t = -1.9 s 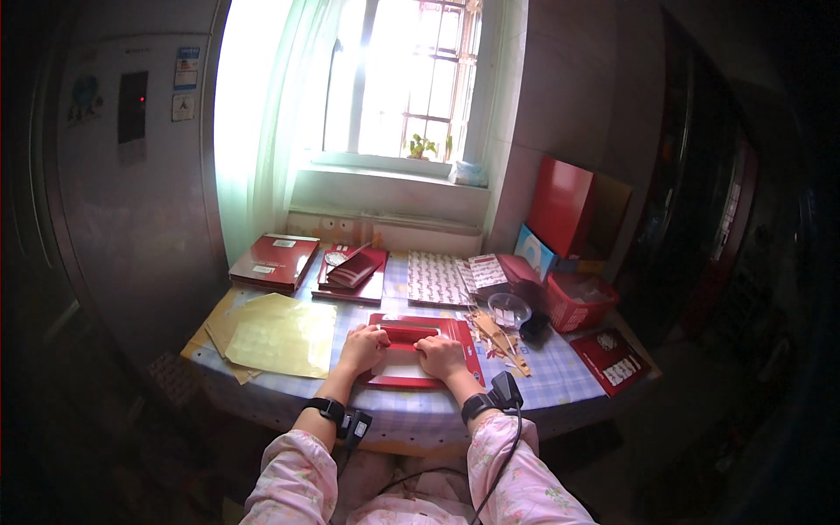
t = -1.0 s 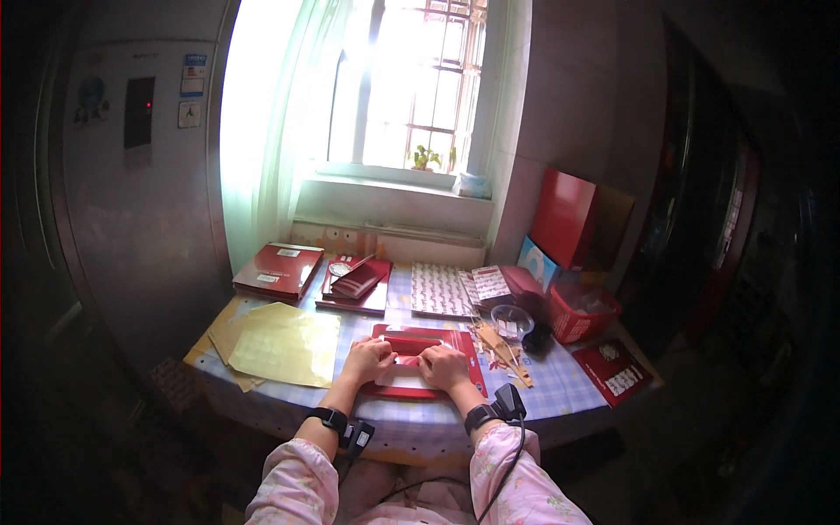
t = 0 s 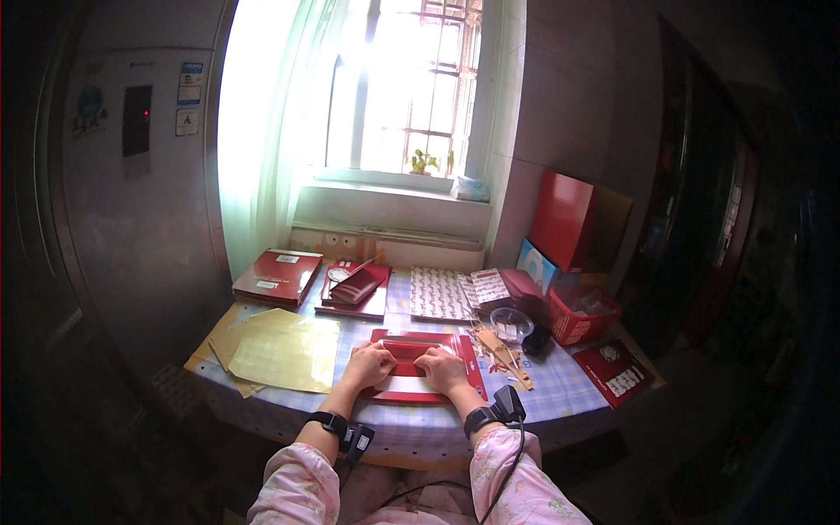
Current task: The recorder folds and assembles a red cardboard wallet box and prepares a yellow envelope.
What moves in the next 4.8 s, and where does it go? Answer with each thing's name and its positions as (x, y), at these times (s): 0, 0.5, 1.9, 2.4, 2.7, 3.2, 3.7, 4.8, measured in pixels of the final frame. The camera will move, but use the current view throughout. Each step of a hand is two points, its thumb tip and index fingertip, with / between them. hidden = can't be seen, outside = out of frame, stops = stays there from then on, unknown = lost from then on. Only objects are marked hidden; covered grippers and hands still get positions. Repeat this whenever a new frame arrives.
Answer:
left hand: (392, 365)/(393, 364) (389, 348)/(386, 354) (398, 363)/(398, 350) (403, 380)/(404, 347) (405, 383)/(406, 347) (405, 391)/(407, 346) (417, 390)/(418, 346) (396, 390)/(397, 345)
right hand: (422, 363)/(417, 365) (426, 349)/(426, 350) (457, 375)/(450, 370) (439, 382)/(432, 373) (442, 386)/(436, 377) (443, 382)/(437, 375) (444, 373)/(437, 369) (445, 374)/(436, 366)

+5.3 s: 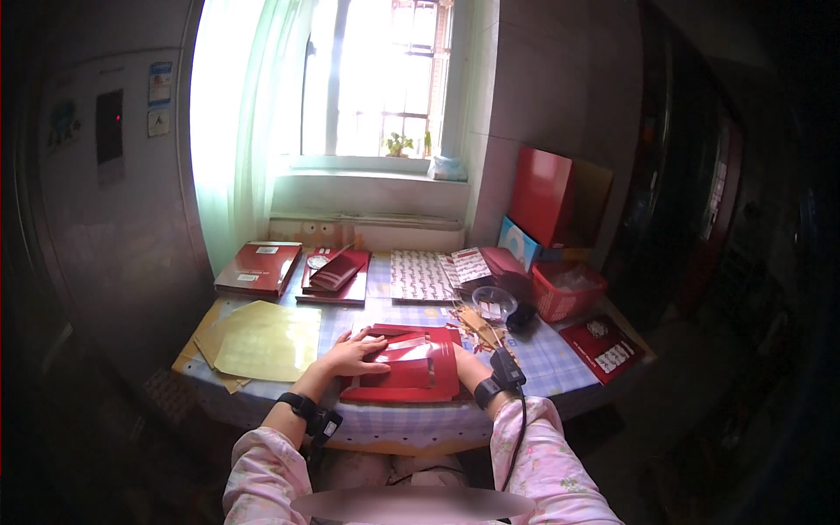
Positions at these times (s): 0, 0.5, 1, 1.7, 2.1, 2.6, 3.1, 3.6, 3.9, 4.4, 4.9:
red cardboard box blank with cut-out flaps: (404, 362) (386, 364) stops
left hand: (388, 375)/(387, 335) (370, 381)/(367, 345) (369, 375)/(366, 348) (371, 374)/(368, 347) (369, 374)/(366, 353) (357, 376)/(358, 356) (358, 375)/(361, 355) (360, 368)/(363, 356) (365, 362)/(363, 355) (364, 370)/(363, 350) (371, 364)/(366, 355)
right hand: (435, 359)/(428, 359) (413, 355)/(405, 348) (411, 362)/(404, 353) (393, 370)/(392, 347) (392, 374)/(389, 354) (392, 372)/(383, 355) (381, 372)/(378, 351) (388, 371)/(375, 353) (382, 364)/(376, 353) (383, 368)/(375, 351) (377, 362)/(371, 354)

